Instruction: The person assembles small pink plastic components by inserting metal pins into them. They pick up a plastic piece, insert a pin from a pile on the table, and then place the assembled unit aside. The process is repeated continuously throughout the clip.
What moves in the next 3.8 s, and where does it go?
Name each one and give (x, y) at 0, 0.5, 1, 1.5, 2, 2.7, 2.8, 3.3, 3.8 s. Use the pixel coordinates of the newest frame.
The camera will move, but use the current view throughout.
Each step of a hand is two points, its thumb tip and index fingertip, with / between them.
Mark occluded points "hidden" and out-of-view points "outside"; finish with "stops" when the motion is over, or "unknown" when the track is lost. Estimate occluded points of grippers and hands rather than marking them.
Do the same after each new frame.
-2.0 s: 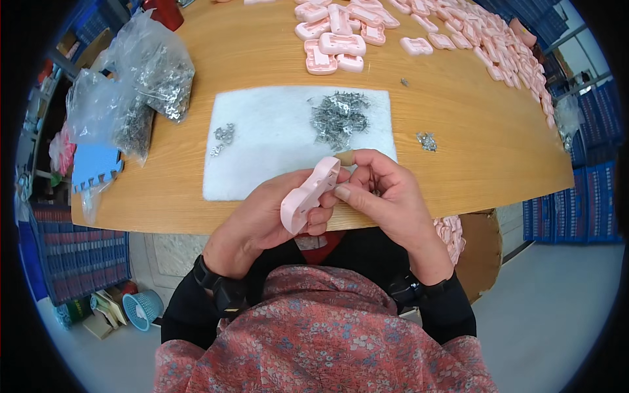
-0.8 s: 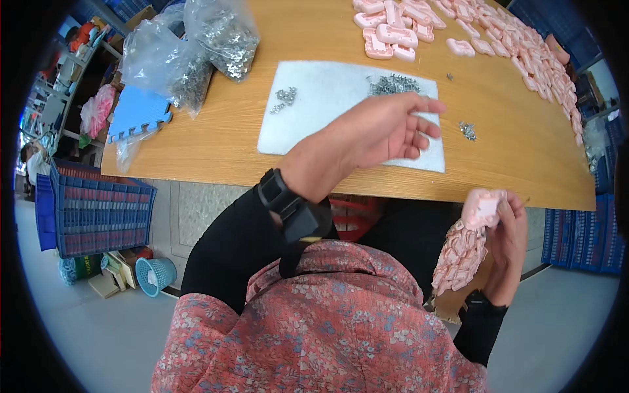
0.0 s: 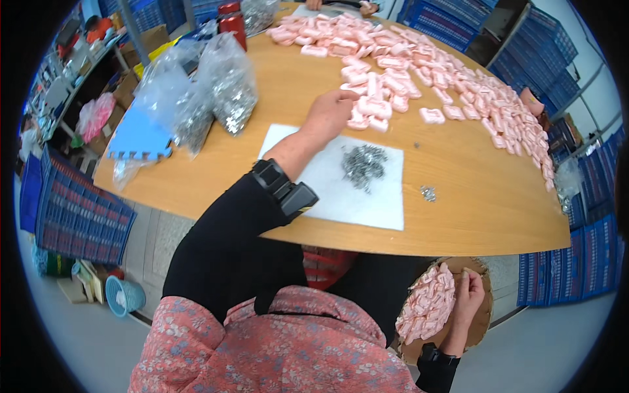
pink plastic shell: (374, 107) (377, 110) (373, 116) (339, 220) (342, 201) (352, 193) (352, 194) (348, 190) (346, 186)
thin metal tool: hidden hidden hidden hidden (423, 152) (401, 202) (398, 204) (388, 203) (409, 201)
left hand: (352, 103)/(355, 105) (377, 119)/(375, 101) (375, 141)/(368, 113) (348, 227)/(360, 208) (357, 202)/(364, 189) (366, 183)/(376, 179) (365, 184)/(375, 180) (367, 190)/(367, 178) (365, 188)/(366, 171)
right hand: (465, 274)/(462, 273) (438, 262)/(439, 261) (434, 250)/(437, 250) (434, 160)/(438, 159) (415, 160)/(420, 159) (386, 205)/(388, 194) (384, 207)/(386, 196) (377, 209)/(382, 200) (383, 196)/(389, 194)

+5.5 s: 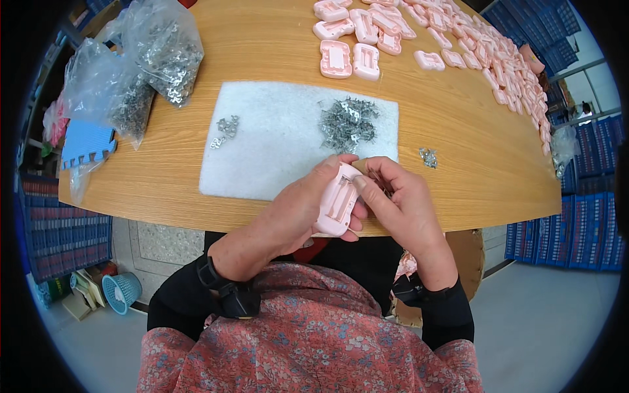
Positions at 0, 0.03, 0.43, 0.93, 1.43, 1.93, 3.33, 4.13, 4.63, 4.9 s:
pink plastic shell: (338, 199) (338, 200) (340, 203) (345, 212) (344, 208) (352, 207) (365, 203) (301, 184) (315, 166) (317, 173)
thin metal tool: (384, 185) (384, 185) (381, 181) (378, 176) hidden hidden hidden (390, 171) (384, 189) (387, 187)
small metal contact clip: hidden hidden hidden hidden hidden hidden hidden (356, 165) (343, 178) (350, 182)
left hand: (333, 157)/(357, 163) (333, 158)/(357, 164) (331, 160)/(360, 169) (345, 167)/(368, 175) (340, 161)/(365, 168) (339, 183)/(362, 164) (337, 187)/(353, 149) (324, 189)/(331, 161) (336, 180)/(341, 144) (338, 175)/(346, 153)
right hand: (361, 181)/(359, 173) (360, 181)/(358, 173) (360, 181)/(355, 174) (358, 184)/(356, 189) (365, 189)/(358, 184) (375, 188)/(370, 183) (385, 224)/(387, 209) (362, 164)/(373, 168) (352, 181)/(362, 180) (358, 186)/(366, 187)

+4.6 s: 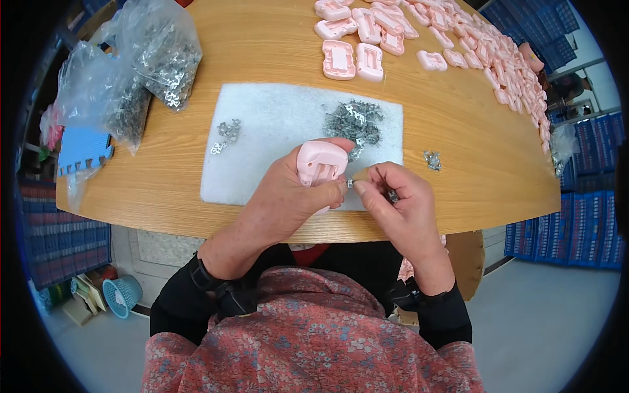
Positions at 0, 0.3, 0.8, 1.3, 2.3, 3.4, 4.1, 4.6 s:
pink plastic shell: (320, 172) (323, 179) (328, 199) (330, 202) stops
thin metal tool: (391, 195) (394, 192) (362, 183) (355, 191) (382, 190) hidden (380, 193) (377, 192)
left hand: (343, 186)/(347, 149) (345, 182)/(352, 158) (324, 157)/(357, 167) (324, 161)/(359, 174) (327, 166)/(355, 174) (331, 168)/(357, 180) (331, 169)/(356, 175) (331, 170)/(360, 182)
right hand: (359, 187)/(369, 186) (364, 192)/(372, 192) (354, 189)/(359, 181) (354, 192)/(357, 182) (360, 190)/(368, 183) (357, 192)/(358, 177) (357, 192)/(362, 184) (351, 192)/(357, 183)

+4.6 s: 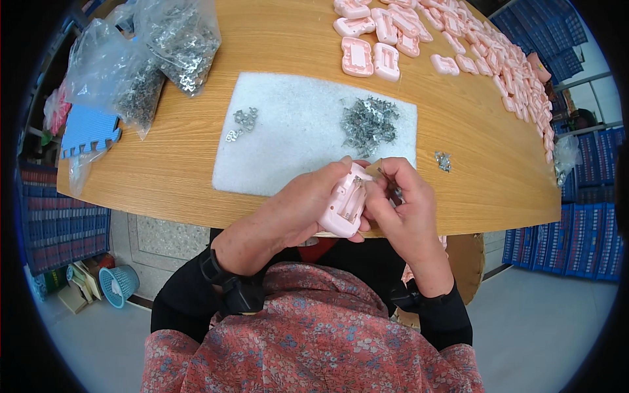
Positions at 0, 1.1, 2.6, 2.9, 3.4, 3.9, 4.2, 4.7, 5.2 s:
pink plastic shell: (345, 200) (357, 214) (269, 211) (246, 203) (247, 185) (271, 179) (280, 180) (286, 185) (304, 200)
thin metal tool: (392, 188) hidden (302, 119) (269, 102) (280, 96) (305, 144) (308, 149) (341, 157) (346, 165)
left hand: (347, 164)/(374, 178) (356, 198)/(368, 173) (250, 179)/(281, 167) (224, 174)/(265, 159) (221, 155)/(267, 141) (246, 146)/(287, 136) (258, 148)/(294, 139) (269, 152)/(305, 147) (304, 185)/(309, 151)
right hand: (367, 187)/(373, 178) (374, 191)/(375, 186) (295, 127)/(295, 114) (271, 107)/(270, 99) (273, 104)/(278, 96) (296, 158)/(301, 146) (300, 162)/(307, 154) (307, 157)/(309, 147) (315, 170)/(317, 165)

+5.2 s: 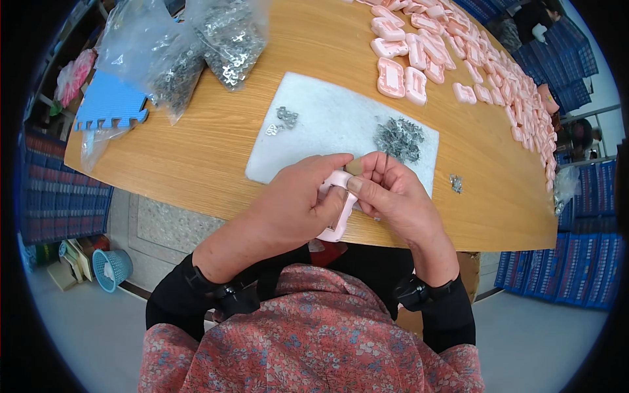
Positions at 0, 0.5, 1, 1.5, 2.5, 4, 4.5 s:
pink plastic shell: (338, 205) (318, 193) (329, 203) (348, 218) hidden hidden hidden
pink plastic shell: (390, 78) (390, 78) (390, 78) (390, 78) (388, 76) (405, 182) (398, 174)
thin metal tool: (380, 178) (387, 178) (393, 178) (406, 196) hidden (454, 201) (452, 196)
left hand: (340, 192)/(345, 161) (327, 164)/(352, 175) (338, 178)/(365, 192) (361, 195)/(385, 210) (396, 73)/(377, 50) (431, 197)/(426, 174) (426, 179)/(417, 159)
right hand: (353, 179)/(352, 175) (367, 183)/(366, 169) (364, 190)/(364, 187) (382, 207)/(376, 194) (466, 279)/(465, 275) (435, 203)/(438, 203) (437, 194)/(435, 195)

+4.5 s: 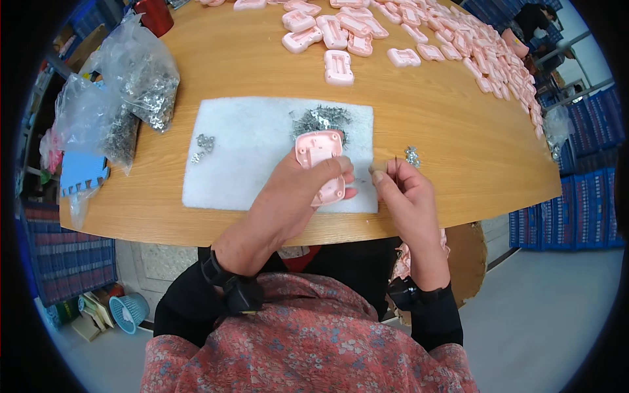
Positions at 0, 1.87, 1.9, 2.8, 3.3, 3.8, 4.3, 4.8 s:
pink plastic shell: (320, 166) (314, 186) (313, 187) (321, 208) (337, 217) (321, 202) (305, 195) (353, 197)
thin metal tool: (397, 172) hidden hidden hidden (386, 186) (395, 194) (364, 219) (394, 230)
small metal contact clip: hidden (352, 190) (351, 190) (322, 191) (336, 201) hidden hidden hidden
left hand: (347, 163)/(342, 144) (333, 182)/(335, 155) (331, 179)/(337, 156) (309, 168)/(342, 175) (326, 185)/(339, 175) (322, 184)/(344, 174) (318, 179)/(338, 173) (322, 199)/(334, 179)
right hand: (377, 175)/(377, 176) (360, 191)/(358, 193) (362, 189)/(360, 192) (340, 202)/(344, 190) (351, 196)/(357, 193) (364, 190)/(361, 181) (342, 213)/(337, 194) (360, 224)/(368, 203)

